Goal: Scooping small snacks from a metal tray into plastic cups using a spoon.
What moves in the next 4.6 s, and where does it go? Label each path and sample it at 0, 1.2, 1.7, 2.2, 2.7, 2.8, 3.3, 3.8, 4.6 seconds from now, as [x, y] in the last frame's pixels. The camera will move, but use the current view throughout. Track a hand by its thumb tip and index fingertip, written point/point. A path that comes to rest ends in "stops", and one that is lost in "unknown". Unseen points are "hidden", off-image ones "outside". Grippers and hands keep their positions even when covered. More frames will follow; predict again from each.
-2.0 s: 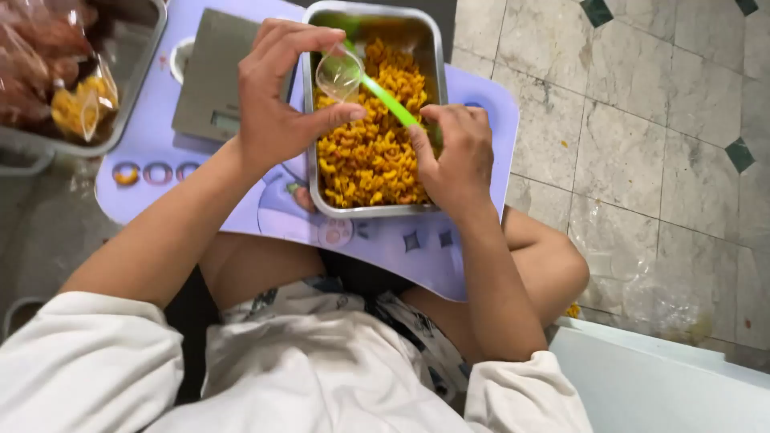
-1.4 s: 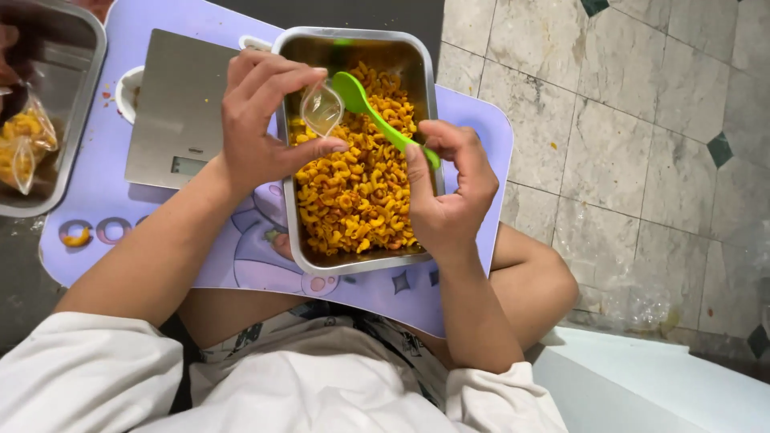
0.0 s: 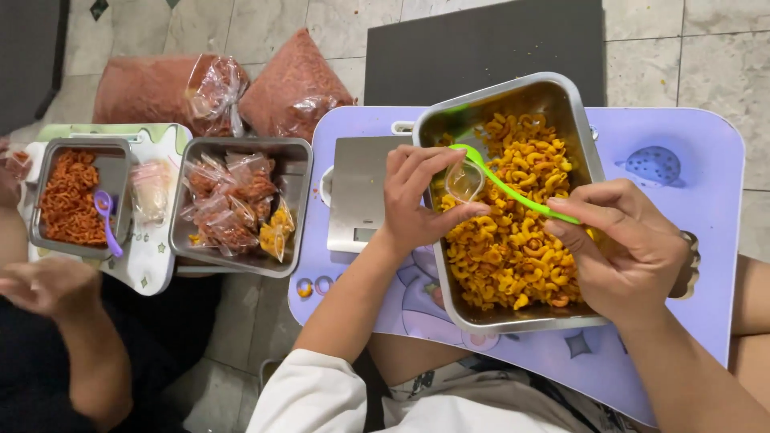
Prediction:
green plastic spoon: [510, 191] [557, 180] [498, 170] [536, 179] [499, 167] [505, 167] [536, 149] [515, 178] [505, 181]
small clear plastic bag: [464, 182] [454, 164] [453, 166] [453, 162] [453, 163] [452, 162] [445, 161] [444, 158] [431, 151]
left hand: [490, 205]/[461, 155] [482, 188]/[457, 132] [482, 191]/[454, 137] [482, 190]/[453, 136] [480, 187]/[452, 136] [480, 186]/[450, 134] [476, 185]/[443, 132] [474, 182]/[441, 129] [464, 166]/[427, 122]
right hand: [550, 229]/[557, 207] [600, 204]/[644, 185] [551, 200]/[562, 174] [584, 213]/[624, 197] [523, 212]/[534, 175] [537, 206]/[544, 175] [593, 223]/[606, 198] [581, 256]/[584, 247] [541, 206]/[550, 187]

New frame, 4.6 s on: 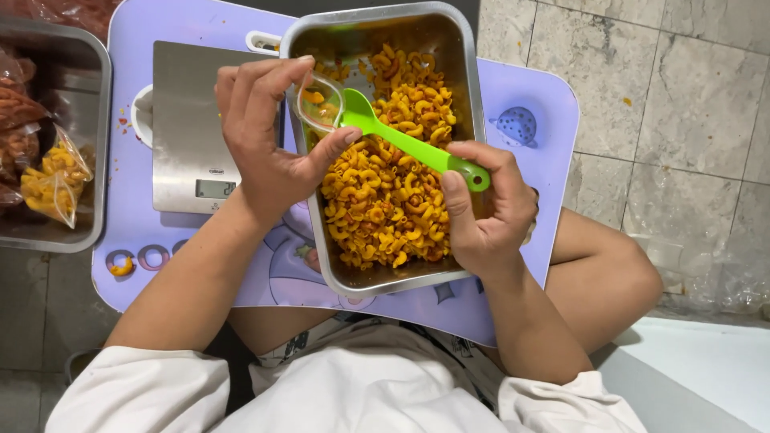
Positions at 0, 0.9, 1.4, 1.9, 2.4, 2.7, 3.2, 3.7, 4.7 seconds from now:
green plastic spoon: [409, 143] [424, 125] [413, 139] [423, 137] [405, 140] [391, 143] [372, 143] [373, 139] [398, 148]
small clear plastic bag: [320, 103] [323, 108] [319, 108] [318, 102] [319, 99] [322, 101] [315, 102] [309, 113] [284, 107]
left hand: [363, 123]/[312, 63] [365, 129]/[319, 71] [362, 130]/[317, 74] [362, 130]/[312, 61] [359, 130]/[305, 51] [363, 131]/[307, 48] [357, 135]/[296, 59] [352, 140]/[296, 75] [332, 133]/[271, 59]
right hand: [447, 172]/[456, 151] [454, 195]/[462, 168] [465, 219]/[471, 193] [471, 204]/[477, 179] [444, 227]/[458, 211] [432, 230]/[447, 218] [415, 223]/[420, 222] [430, 217]/[434, 213] [439, 192]/[443, 176]

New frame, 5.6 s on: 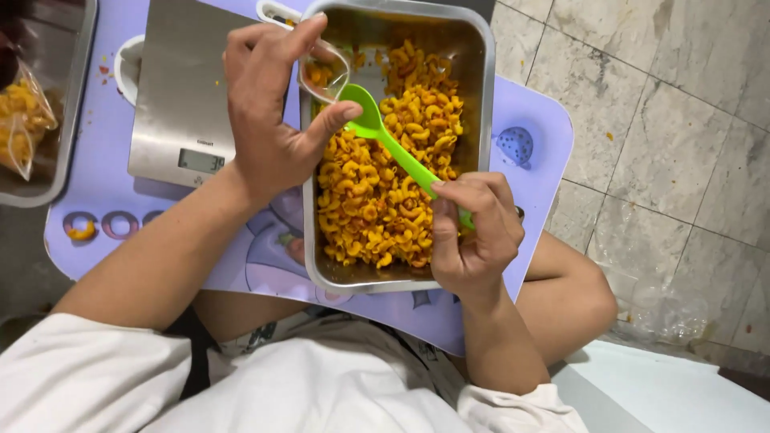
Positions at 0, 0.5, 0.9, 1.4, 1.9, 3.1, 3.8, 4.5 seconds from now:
green plastic spoon: [403, 156] [443, 125] [427, 119] [402, 145] [403, 149] [400, 136] [398, 143] [407, 139]
left hand: [369, 107]/[325, 25] [366, 108]/[329, 30] [364, 107]/[319, 25] [364, 107]/[324, 31] [358, 100]/[320, 26] [350, 93]/[309, 16] stops
right hand: [438, 203]/[436, 191] [482, 209]/[491, 203] [461, 197]/[463, 182] [438, 188]/[434, 180] [445, 184]/[441, 178] [436, 177]/[435, 164] [439, 180]/[433, 169] [447, 175]/[444, 160]

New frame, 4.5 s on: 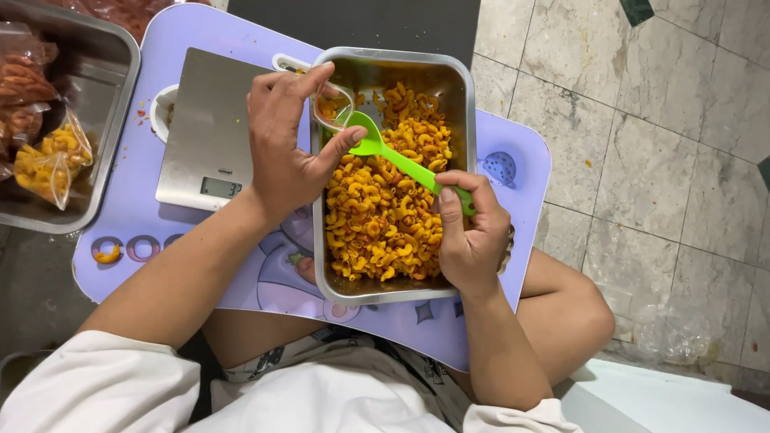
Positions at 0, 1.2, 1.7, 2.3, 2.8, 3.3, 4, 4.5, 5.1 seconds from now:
green plastic spoon: [407, 165] [385, 184] [390, 170] [412, 145] [403, 114] [447, 103] [448, 115] [417, 89] [419, 120]
small clear plastic bag: [333, 107] [320, 140] [316, 129] [324, 121] [326, 124] [324, 123] [319, 118] [328, 116] [328, 120]
left hand: [363, 127]/[332, 70] [357, 152]/[315, 103] [352, 143]/[314, 88] [357, 142]/[325, 80] [359, 145]/[327, 84] [361, 148]/[325, 81] [357, 140]/[317, 74] [353, 136]/[325, 81] [348, 139]/[331, 85]
right hand: [442, 194]/[439, 181] [416, 214]/[411, 196] [422, 206]/[414, 185] [441, 163]/[447, 142] [418, 88]/[408, 96] [509, 96]/[473, 86] [535, 130]/[494, 113] [448, 63]/[431, 73] [444, 108]/[428, 109]

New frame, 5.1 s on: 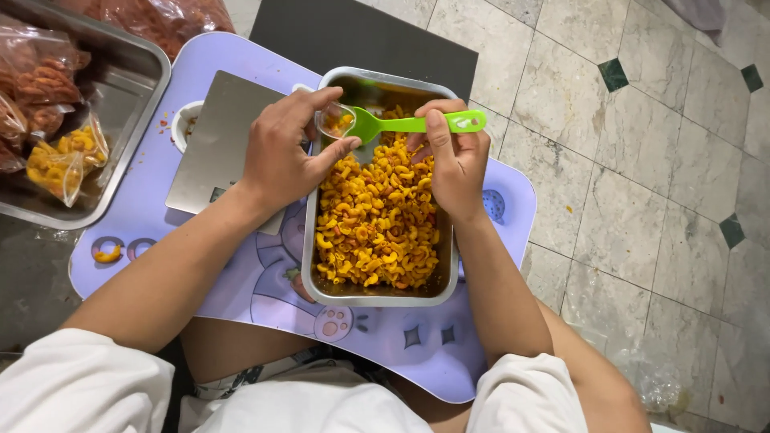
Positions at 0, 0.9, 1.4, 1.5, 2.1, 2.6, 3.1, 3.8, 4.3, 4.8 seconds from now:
green plastic spoon: [411, 124] [440, 113] [408, 137] [412, 140] [443, 114] [444, 117] [422, 131] [422, 127] [413, 135] [388, 154]
small clear plastic bag: [336, 120] [333, 124] [327, 119] [327, 119] [329, 122] [330, 125] [331, 125] [331, 124] [330, 135] [339, 140]
left hand: [350, 140]/[342, 91] [353, 146]/[338, 96] [350, 139]/[327, 85] [351, 139]/[329, 85] [355, 143]/[332, 91] [355, 145]/[337, 94] [353, 144]/[336, 95] [355, 143]/[335, 93] [344, 149]/[317, 92] [356, 164]/[328, 101]
right hand: [432, 114]/[419, 117] [503, 134]/[476, 116] [429, 127]/[412, 130] [435, 124]/[417, 132] [495, 115]/[470, 112] [480, 118]/[459, 115] [454, 115]/[436, 124] [444, 117]/[428, 118] [436, 122]/[420, 125] [377, 174]/[391, 183]

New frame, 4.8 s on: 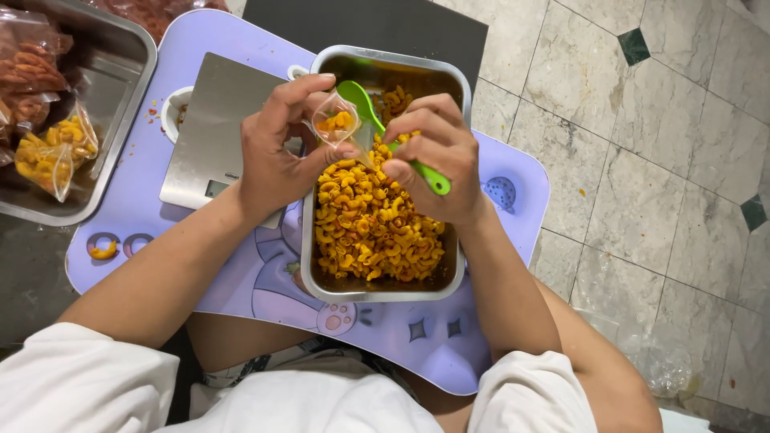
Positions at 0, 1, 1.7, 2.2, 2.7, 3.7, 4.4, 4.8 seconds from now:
green plastic spoon: [392, 141] [393, 148] [396, 154] [401, 153] [414, 125] [401, 129] [405, 129] [417, 125]
small clear plastic bag: [339, 125] [345, 136] [347, 137] [336, 147] [289, 133] [296, 122] stops
left hand: [359, 151]/[326, 82] [353, 163]/[321, 94] [325, 129]/[364, 127] [349, 143]/[372, 129] [321, 116]/[306, 107] [338, 114]/[313, 106] [334, 108]/[312, 98] [335, 109]/[312, 99]
right hand: [380, 164]/[396, 172] [363, 155]/[367, 111] [363, 151]/[366, 154] [367, 145]/[369, 147] [400, 122]/[404, 113] [420, 157]/[414, 130] [400, 133]/[401, 121] [434, 118]/[419, 115]

